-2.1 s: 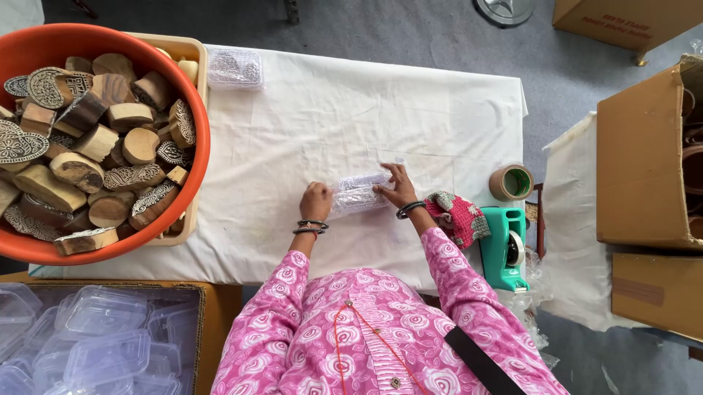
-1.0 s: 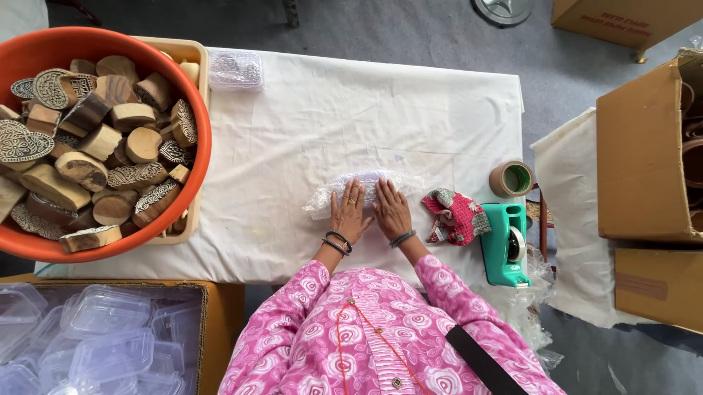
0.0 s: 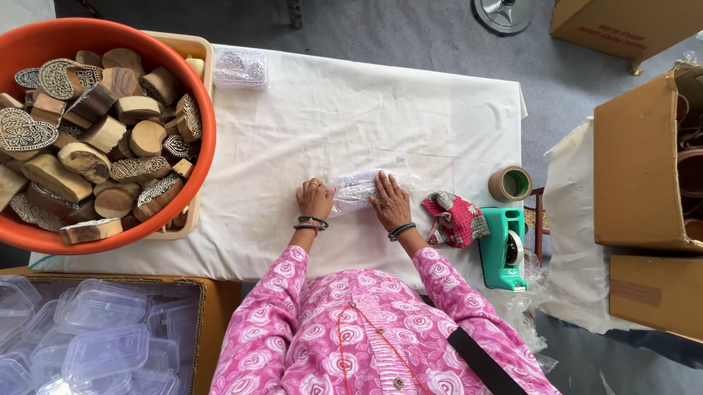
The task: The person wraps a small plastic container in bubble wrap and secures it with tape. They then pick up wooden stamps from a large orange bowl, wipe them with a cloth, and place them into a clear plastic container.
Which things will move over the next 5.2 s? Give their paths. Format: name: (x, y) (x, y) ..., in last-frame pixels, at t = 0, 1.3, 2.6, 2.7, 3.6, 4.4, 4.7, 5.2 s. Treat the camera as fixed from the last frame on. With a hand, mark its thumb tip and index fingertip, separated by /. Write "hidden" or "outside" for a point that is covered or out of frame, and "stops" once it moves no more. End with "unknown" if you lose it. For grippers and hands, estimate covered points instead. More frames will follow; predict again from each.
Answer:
left hand: (335, 190)/(328, 190) (342, 191)/(337, 191) (388, 236)/(390, 213) (380, 225)/(378, 198) (373, 215)/(366, 183) (369, 216)/(371, 182) (367, 207)/(360, 171) (359, 197)/(350, 170)
right hand: (370, 196)/(376, 175) (367, 186)/(371, 182) (373, 183)/(375, 166) (373, 182)/(375, 166) (378, 175)/(382, 166) (419, 192)/(423, 184) (471, 253)/(472, 252) (515, 267)/(514, 267)

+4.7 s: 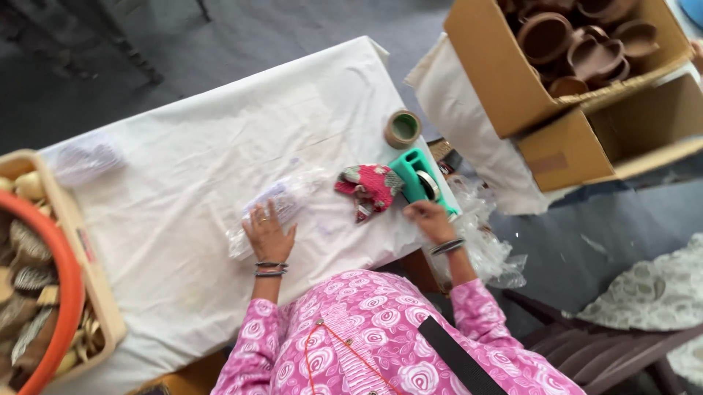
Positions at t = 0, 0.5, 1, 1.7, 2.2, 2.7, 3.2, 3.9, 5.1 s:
piece of clear tape: hidden (455, 202) (455, 200) (462, 213) (470, 221) (322, 212) (285, 204) (283, 207) hidden
left hand: (295, 224)/(268, 197) (284, 219)/(261, 200) (281, 219)/(262, 201) (280, 218)/(263, 199) (277, 220)/(259, 200) (286, 222)/(267, 201) (285, 224)/(274, 203) (284, 224)/(277, 207) (258, 228)/(254, 220)
right hand: (406, 212)/(408, 209) (456, 198)/(456, 199) (456, 200)/(456, 199) (465, 215)/(466, 218) (468, 223)/(472, 229) (324, 211)/(327, 214) (286, 198)/(292, 198) (283, 204)/(301, 196) (274, 218)/(269, 211)

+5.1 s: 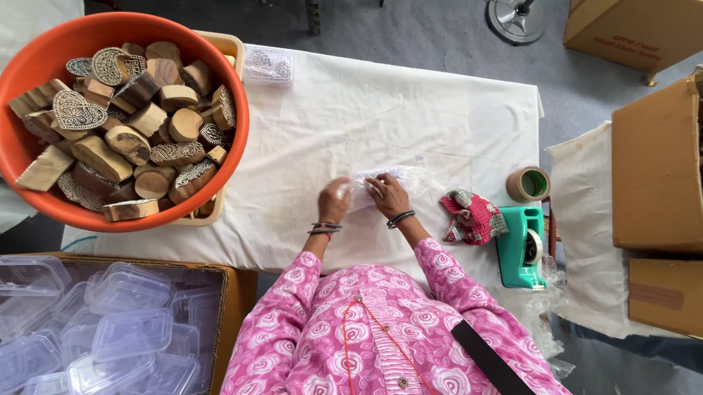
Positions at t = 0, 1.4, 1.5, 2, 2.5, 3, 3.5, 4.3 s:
left hand: (350, 188)/(349, 179) (341, 192)/(337, 191) (341, 191)/(336, 190) (340, 183)/(340, 182) (348, 189)/(347, 184) (355, 182)/(355, 180) (354, 165)/(361, 176) (375, 204)/(366, 175)

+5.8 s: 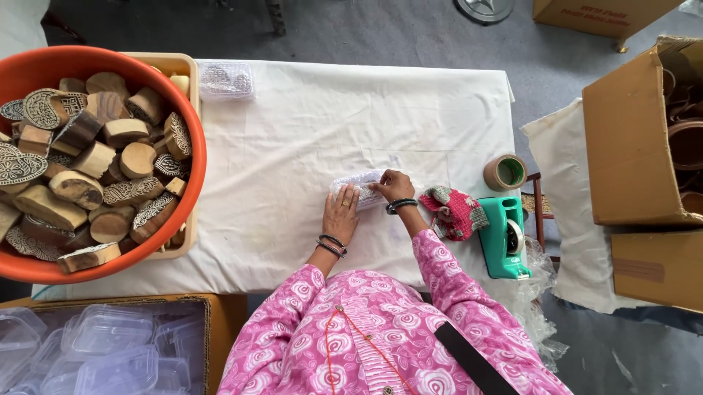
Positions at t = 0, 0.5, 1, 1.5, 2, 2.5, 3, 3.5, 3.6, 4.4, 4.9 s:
left hand: (361, 218)/(358, 188) (360, 222)/(352, 188) (355, 218)/(351, 188) (370, 217)/(356, 187) (374, 218)/(363, 188) (377, 217)/(363, 187) (380, 218)/(375, 189) (377, 222)/(377, 188) (377, 223)/(376, 189) (374, 227)/(375, 190) (372, 228)/(374, 189)
right hand: (369, 186)/(383, 185) (398, 194)/(402, 193) (367, 201)/(362, 189) (365, 185)/(364, 183) (362, 181)/(378, 170) (401, 193)/(403, 191) (381, 187)/(381, 184) (379, 183)/(377, 169) (380, 184)/(378, 176) (387, 180)/(387, 175) (375, 185)/(380, 178)

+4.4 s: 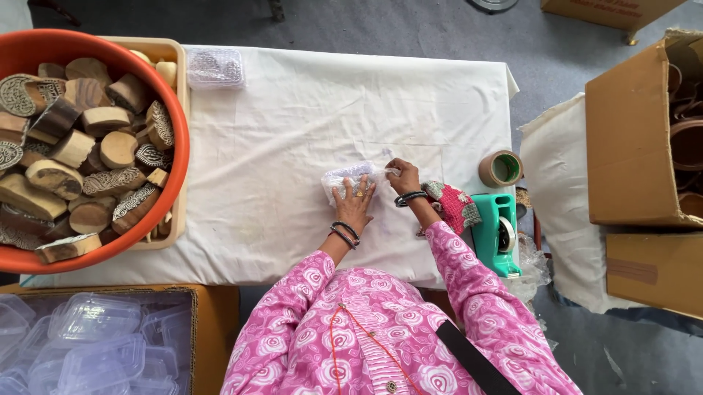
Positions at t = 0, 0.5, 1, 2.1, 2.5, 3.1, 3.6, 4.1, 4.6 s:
left hand: (372, 219)/(374, 182) (370, 221)/(373, 181) (373, 217)/(369, 182) (346, 188)/(327, 158) (351, 174)/(336, 155) (318, 212)/(305, 211) (319, 188)/(318, 185) (320, 185)/(323, 182) (326, 175)/(323, 172)
right hand: (387, 172)/(387, 166) (374, 177)/(380, 170) (372, 180)/(372, 170) (354, 178)/(361, 170) (359, 180)/(359, 175) (359, 182)/(361, 180) (361, 182)/(356, 179) (330, 184)/(354, 179) (338, 182)/(352, 174)

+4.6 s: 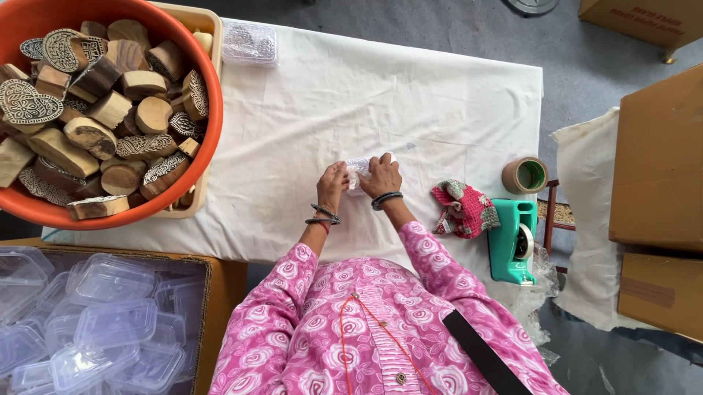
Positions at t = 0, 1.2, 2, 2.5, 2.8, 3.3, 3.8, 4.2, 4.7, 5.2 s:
left hand: (347, 166)/(343, 163) (363, 187)/(363, 169) (369, 193)/(368, 173) (377, 202)/(370, 172) (373, 202)/(370, 172) (373, 201)/(370, 168) (372, 202)/(371, 169) (377, 203)/(372, 167) stops
right hand: (357, 174)/(373, 168) (365, 167)/(372, 167) (380, 174)/(382, 169) (379, 170)/(379, 167) (369, 179)/(376, 169) (370, 174)/(373, 167) (369, 172)/(377, 172) (379, 164)/(383, 165) (377, 161)/(385, 160) (385, 155)/(395, 161)

